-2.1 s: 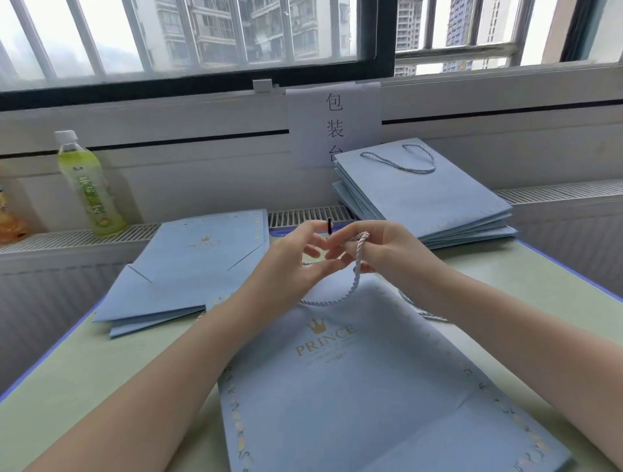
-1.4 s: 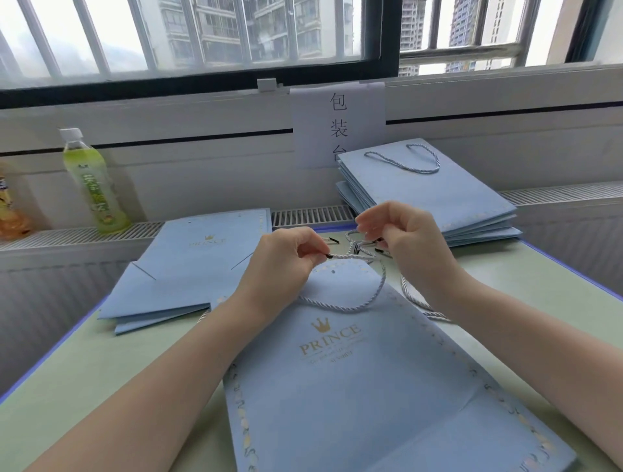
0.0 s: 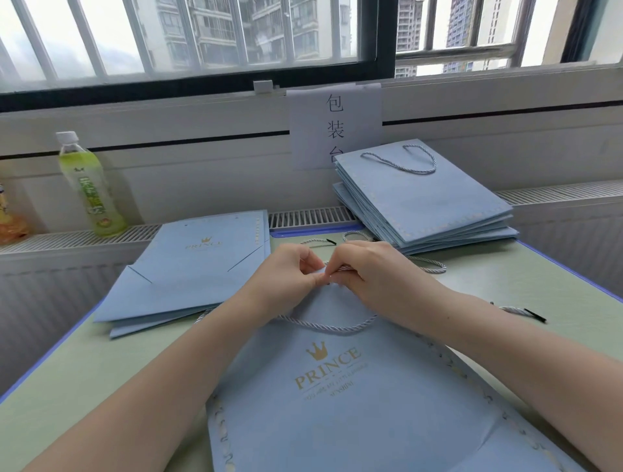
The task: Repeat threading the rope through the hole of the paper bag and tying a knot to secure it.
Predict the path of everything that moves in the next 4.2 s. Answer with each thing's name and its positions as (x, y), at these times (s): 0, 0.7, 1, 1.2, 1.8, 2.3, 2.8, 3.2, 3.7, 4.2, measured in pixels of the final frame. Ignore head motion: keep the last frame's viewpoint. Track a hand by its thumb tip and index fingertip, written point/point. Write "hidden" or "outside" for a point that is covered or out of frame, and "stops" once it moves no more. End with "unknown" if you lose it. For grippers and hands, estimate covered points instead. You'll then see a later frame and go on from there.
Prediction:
light blue PRINCE paper bag: (365, 394) (360, 399) (359, 400) (361, 400) (371, 403) (375, 396) (377, 402) (377, 395) (409, 380) (414, 355)
silver twisted rope handle: (343, 330) (342, 339) (344, 342) (345, 342) (350, 349) (346, 349) (349, 352) (346, 350) (385, 244) (415, 206)
left hand: (337, 274)/(330, 275) (325, 267)/(326, 272) (326, 269)/(325, 274) (318, 265)/(312, 271) (332, 249)/(343, 271) (313, 269)/(328, 273) (324, 277)/(328, 272) (309, 274)/(326, 278) (322, 251)/(314, 256) (318, 230)/(330, 251)
right hand: (328, 272)/(328, 273) (323, 281)/(329, 279) (319, 276)/(321, 271) (319, 269)/(326, 263) (324, 266)/(327, 266) (328, 280)/(326, 275) (318, 277)/(318, 279) (334, 280)/(320, 276) (402, 203)/(385, 194) (433, 180)/(431, 130)

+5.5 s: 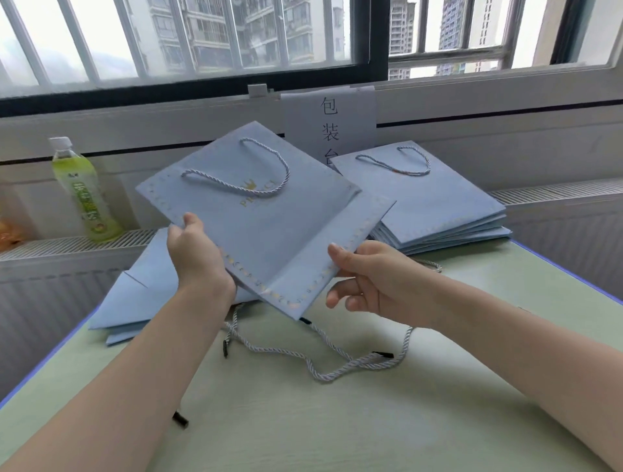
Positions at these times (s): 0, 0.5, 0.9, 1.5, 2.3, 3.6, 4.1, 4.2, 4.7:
light blue PRINCE paper bag: (268, 219) (415, 160) (420, 186) stops
silver twisted rope handle: (268, 193) (410, 144) (413, 172) stops
light blue PRINCE paper bag: (146, 282) (146, 282) (146, 282) (146, 282) (186, 266) (335, 193) (270, 218) (278, 224) (318, 273)
silver twisted rope handle: hidden (321, 268) (321, 268) (321, 268) (308, 294) hidden (350, 221) (357, 219) (400, 209)
left hand: (191, 213)/(197, 212) (305, 267)/(305, 248) (317, 278)/(317, 270) (263, 271)/(247, 262) (267, 258)/(258, 265) (287, 210)/(276, 200) unknown
right hand: (324, 249)/(313, 266) (437, 204)/(431, 207) (437, 219)/(441, 222) (321, 286)/(318, 255) (325, 286)/(333, 284) unknown

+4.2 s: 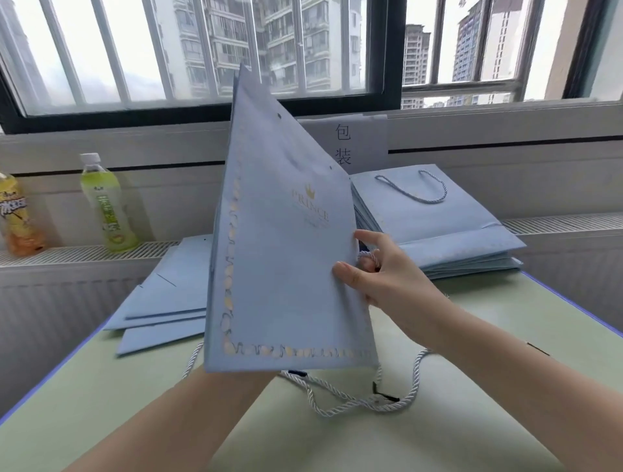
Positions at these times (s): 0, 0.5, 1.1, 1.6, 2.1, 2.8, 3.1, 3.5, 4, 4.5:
light blue PRINCE paper bag: (290, 248) (326, 297) (384, 396) (410, 414) (410, 415) (411, 418) (407, 422) (408, 413) stops
silver twisted rope handle: (367, 258) (409, 246) (386, 272) (359, 304) (339, 301) (335, 322) (330, 319) (341, 296) (330, 310) (316, 321)
right hand: (331, 263)/(347, 230) (393, 243)/(388, 228) (410, 225)/(387, 210) (336, 290)/(344, 295) (336, 292)/(344, 296) (337, 302)/(337, 306) (337, 296)/(341, 299) (355, 276)/(355, 280) (368, 294)/(354, 297) (345, 305)/(338, 305)

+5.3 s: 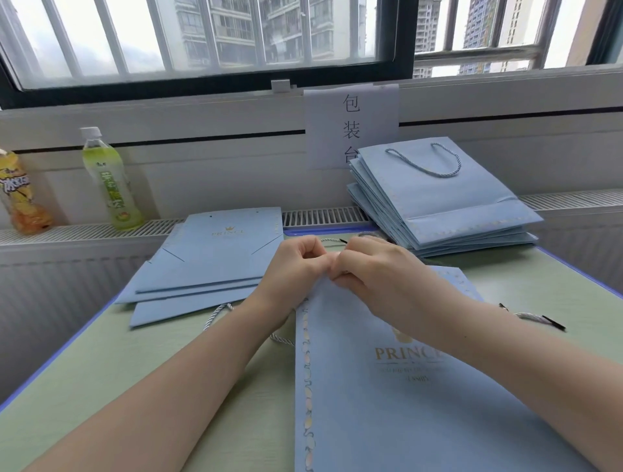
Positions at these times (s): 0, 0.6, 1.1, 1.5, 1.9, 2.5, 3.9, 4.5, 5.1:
light blue PRINCE paper bag: (421, 381) (421, 385) (414, 372) (404, 370) (399, 376) (399, 376) (398, 389) (399, 390) (397, 401)
silver twisted rope handle: (342, 275) (348, 269) (340, 270) (358, 233) (357, 231) (354, 235) (356, 329) (356, 329) (341, 341)
left hand: (339, 256)/(325, 269) (338, 263)/(346, 283) (335, 241)/(318, 266) (312, 237)/(289, 252) (345, 216)/(341, 223) (335, 229)/(347, 249) (340, 257)/(324, 261) (342, 255)/(326, 260) (324, 288)/(345, 289)
right hand: (345, 280)/(342, 279) (330, 282)/(333, 275) (340, 267)/(363, 268) (385, 197)/(392, 230) (367, 223)/(363, 223) (374, 216)/(362, 242) (358, 251)/(354, 251) (357, 258)/(350, 263) (341, 269)/(334, 268)

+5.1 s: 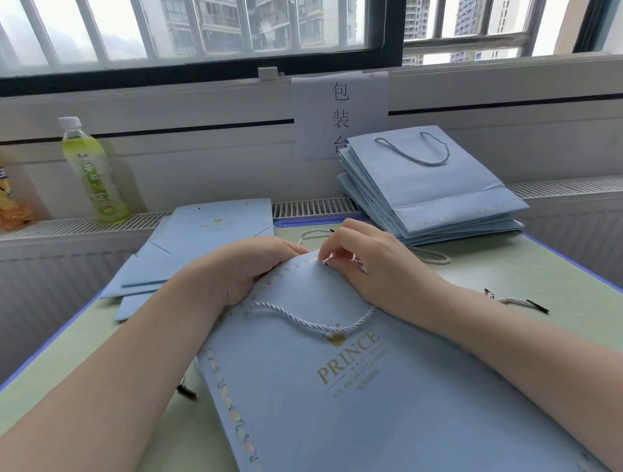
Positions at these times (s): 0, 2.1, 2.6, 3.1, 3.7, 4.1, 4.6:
light blue PRINCE paper bag: (385, 384) (370, 279) (270, 228) (340, 290) (333, 331) (366, 341) (413, 386)
silver twisted rope handle: (331, 329) (385, 184) hidden hidden hidden hidden hidden
silver twisted rope handle: (511, 301) (511, 301) (511, 301) (511, 301) (466, 307) (442, 259) (348, 197)
left hand: (313, 276)/(335, 277) (309, 229)/(289, 214) unknown
right hand: (330, 257)/(323, 257) (402, 163)/(383, 180) (329, 217)/(335, 211) (387, 218)/(386, 217) (424, 305)/(418, 293) (424, 216)/(420, 226) (357, 202)/(356, 209)

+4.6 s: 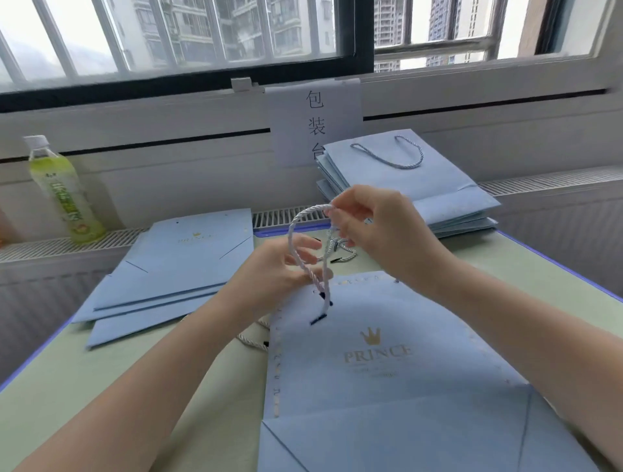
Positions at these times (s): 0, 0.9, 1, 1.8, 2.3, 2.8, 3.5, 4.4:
light blue PRINCE paper bag: (394, 394) (394, 394) (394, 394) (394, 394) (391, 390) (392, 395) (386, 405) (385, 395)
silver twisted rope handle: (316, 208) (318, 246) (344, 261) (324, 257) (338, 260) (321, 276) (387, 269) (445, 273)
left hand: (337, 272)/(327, 252) (289, 239)/(305, 240) (306, 252)/(330, 248) (316, 265)/(321, 261) (298, 259)/(297, 270) (303, 258)/(286, 286) (302, 260)/(305, 285) (316, 268)/(301, 293)
right hand: (329, 212)/(328, 218) (337, 216)/(331, 196) (312, 251)/(310, 227) (324, 249)/(321, 251) (324, 263)/(317, 267) (305, 278)/(304, 279) (307, 279)/(310, 274) (318, 276)/(326, 276)

